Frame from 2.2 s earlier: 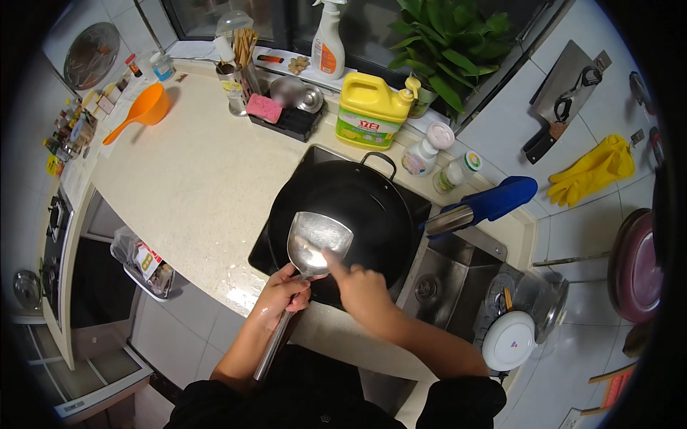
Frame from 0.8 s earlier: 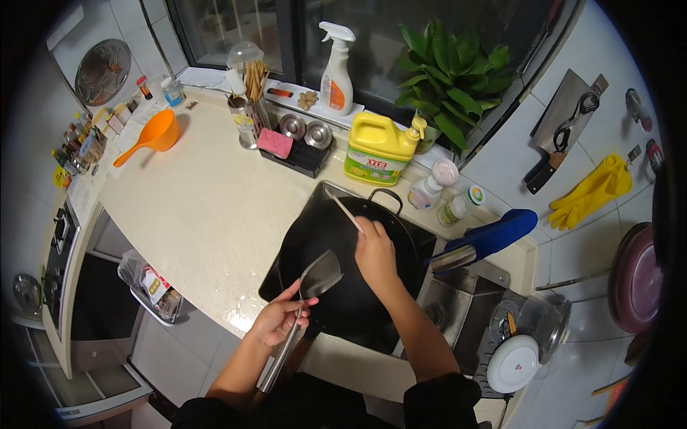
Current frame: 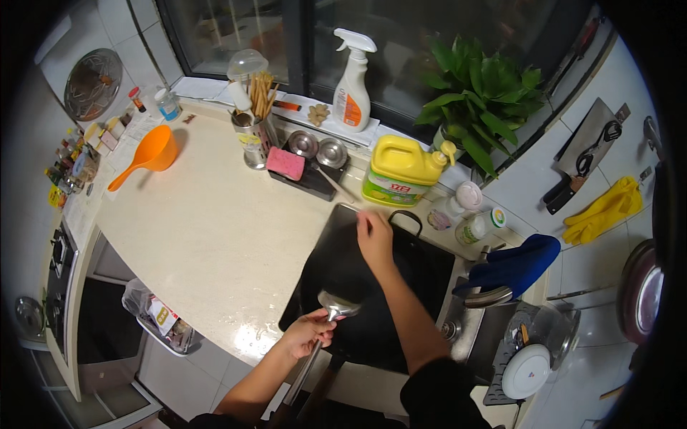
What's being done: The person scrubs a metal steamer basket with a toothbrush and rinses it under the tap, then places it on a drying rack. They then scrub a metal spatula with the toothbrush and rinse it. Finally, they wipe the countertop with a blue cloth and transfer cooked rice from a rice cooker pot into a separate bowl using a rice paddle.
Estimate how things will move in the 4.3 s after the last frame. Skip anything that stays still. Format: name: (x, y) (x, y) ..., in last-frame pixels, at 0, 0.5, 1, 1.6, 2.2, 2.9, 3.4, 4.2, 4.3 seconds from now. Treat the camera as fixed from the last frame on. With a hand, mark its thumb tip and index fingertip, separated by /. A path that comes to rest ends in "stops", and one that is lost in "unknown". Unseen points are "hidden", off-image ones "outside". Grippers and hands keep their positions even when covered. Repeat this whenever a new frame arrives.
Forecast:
metal spatula with wooden handle: (317, 346) (330, 344) (362, 332) (400, 365) (503, 372) (498, 367) (506, 369) stops
left hand: (335, 325)/(335, 317) (352, 307)/(352, 302) (359, 278)/(359, 275) (344, 313)/(347, 299) (332, 331)/(333, 321) (339, 345)/(343, 339) (337, 351)/(343, 343) (320, 388)/(323, 395) (320, 389)/(323, 396)
right hand: (361, 218)/(362, 215) (381, 286)/(374, 285) (367, 335)/(365, 330) (400, 386)/(404, 368) (483, 396)/(495, 388) (482, 390)/(488, 390) (483, 380)/(487, 377) (331, 385)/(328, 389) (326, 384)/(321, 388)

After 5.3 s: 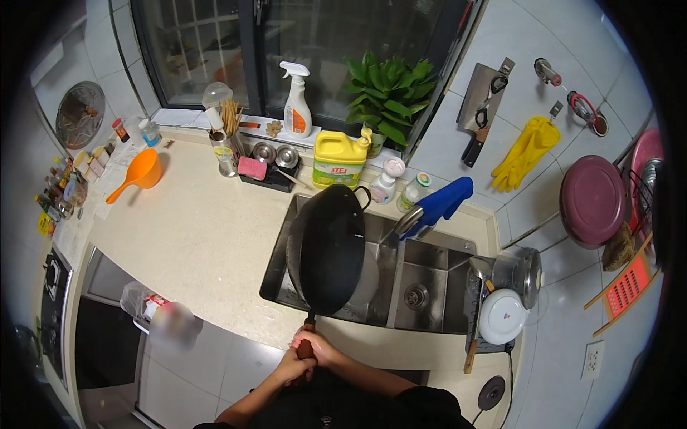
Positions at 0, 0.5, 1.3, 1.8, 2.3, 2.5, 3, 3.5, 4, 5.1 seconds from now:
black wok: (327, 249) (332, 242) (320, 250) (318, 262) (318, 262) (318, 261) (315, 261) (316, 262) (315, 263) (330, 260)
blue cloth: (440, 205) (440, 205) (470, 230) (410, 236) (396, 272) (389, 309) (401, 316) (443, 240) (463, 249) (451, 336)
left hand: (314, 363)/(310, 360) (308, 354)/(297, 342) (297, 357)/(293, 354) (285, 358)/(284, 355) (281, 358)/(278, 353) (283, 356)/(279, 350) (274, 357)/(269, 351) (266, 333)/(266, 326) (266, 340)/(265, 335) (282, 354)/(275, 352)
right hand: (296, 336)/(297, 339) (301, 328)/(300, 333) (500, 252)/(497, 235) (398, 249)/(404, 234) (387, 290)/(386, 277) (382, 330)/(375, 323) (404, 318)/(405, 314) (427, 249)/(431, 239) (445, 248)/(448, 245) (428, 346)/(436, 334)

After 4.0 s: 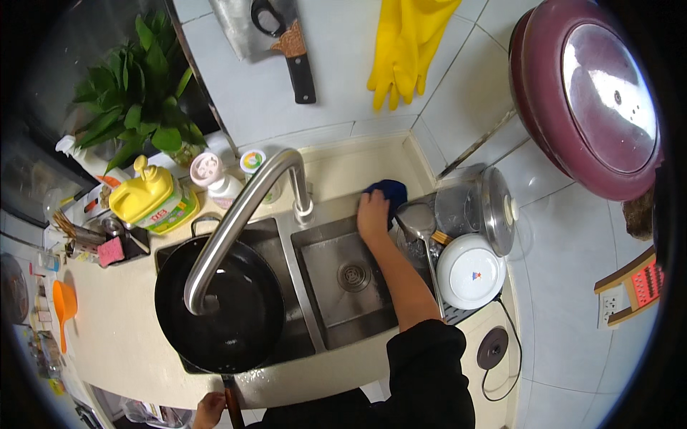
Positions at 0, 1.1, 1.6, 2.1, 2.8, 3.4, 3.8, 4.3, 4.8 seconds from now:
black wok: (219, 305) (217, 309) (219, 311) (233, 317) stops
blue cloth: (386, 197) (408, 328) (310, 358) (451, 389) outside outside outside outside outside
left hand: (223, 401)/(222, 396) (243, 409)/(239, 407) (237, 406)/(236, 405) (235, 410)/(232, 403) (220, 373)/(205, 363) (288, 400)/(282, 389) (390, 423)/(389, 422) outside outside
right hand: (362, 206)/(365, 199) (387, 342)/(390, 327) (305, 379)/(294, 372) (438, 386)/(454, 374) outside/(450, 422) outside outside outside outside

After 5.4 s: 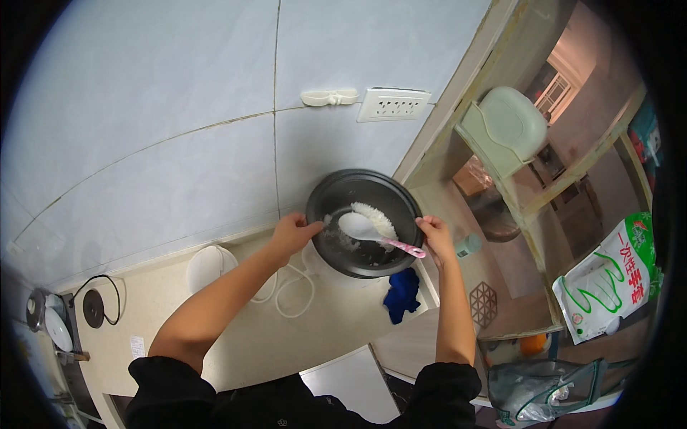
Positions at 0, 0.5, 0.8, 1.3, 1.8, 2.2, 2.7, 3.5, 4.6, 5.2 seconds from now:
black rice cooker inner pot: (365, 223) (231, 332) (166, 352) (164, 343) (160, 338) (159, 337) (159, 337) (159, 337) (192, 312) (185, 314)
white rice paddle with pink handle: (374, 234) (374, 234) (374, 234) (374, 234) (374, 234) (374, 234) (374, 234) (374, 234) (374, 234) (214, 311)
white bowl with steel interior: (211, 273) (211, 273) (211, 273) (211, 273) (229, 285) (231, 359) (232, 381) (237, 363) (152, 421) (168, 380)
round white lid: (211, 268) (211, 268) (211, 268) (211, 268) (226, 283) (229, 359) (228, 380) (281, 341) stops
left hand: (320, 223)/(308, 233) (162, 319)/(168, 314) (136, 358)/(135, 344) (142, 359)/(142, 345) (137, 349)/(138, 336) (156, 402)/(161, 405) (211, 362)/(218, 354) (211, 374)/(211, 365) outside/(146, 423) (153, 371)/(161, 363)
right hand: (419, 219)/(418, 221) (318, 332)/(321, 332) (212, 352)/(215, 349) (224, 295)/(228, 276) (225, 284)/(231, 251) (234, 354)/(225, 323) (230, 375)/(216, 351) (301, 357)/(290, 351) (223, 294)/(226, 294) (218, 332)/(214, 322)

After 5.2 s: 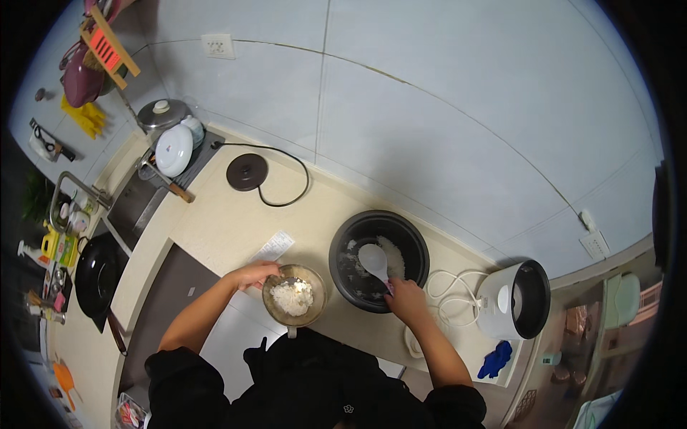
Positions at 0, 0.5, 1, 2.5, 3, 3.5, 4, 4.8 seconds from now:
white rice paddle with pink handle: (381, 272) (396, 262) (407, 247) (382, 251) (392, 238) (376, 259) (388, 245) (398, 245)
white paper receipt: (273, 249) (270, 231) stops
left hand: (278, 274)/(284, 272) (277, 235)/(279, 240) (345, 277)/(343, 277) (351, 226)/(351, 217) (352, 228)/(356, 216) (352, 228)/(358, 215) (355, 229)/(360, 215) (338, 242)/(339, 225)
right hand: (387, 294)/(391, 284) (406, 285)/(405, 274) (409, 276)/(404, 260) (376, 281)/(365, 270) (379, 277)/(379, 256) (365, 282)/(358, 271) (373, 272)/(369, 257) (385, 276)/(384, 259)

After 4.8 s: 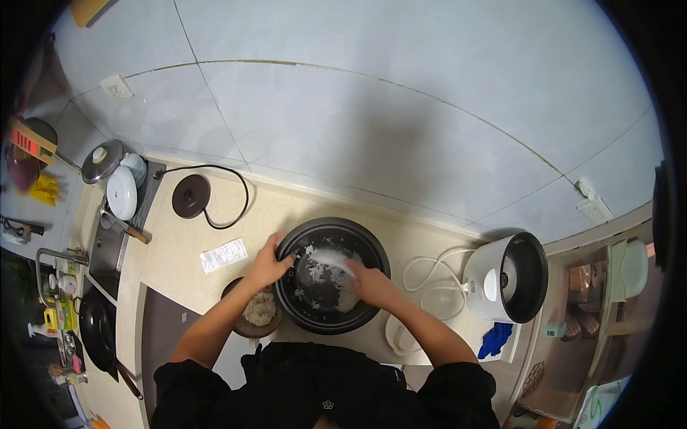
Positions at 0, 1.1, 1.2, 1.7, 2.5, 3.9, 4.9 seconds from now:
white rice paddle with pink handle: (341, 263) (357, 256) (356, 257) (356, 270) (368, 278) (354, 298) (330, 285)
right hand: (350, 279)/(347, 260) (364, 273)/(368, 264) (363, 272)/(368, 263) (361, 281)/(369, 269) (377, 297)/(381, 296) (355, 309)/(357, 313) (331, 299)/(336, 305)

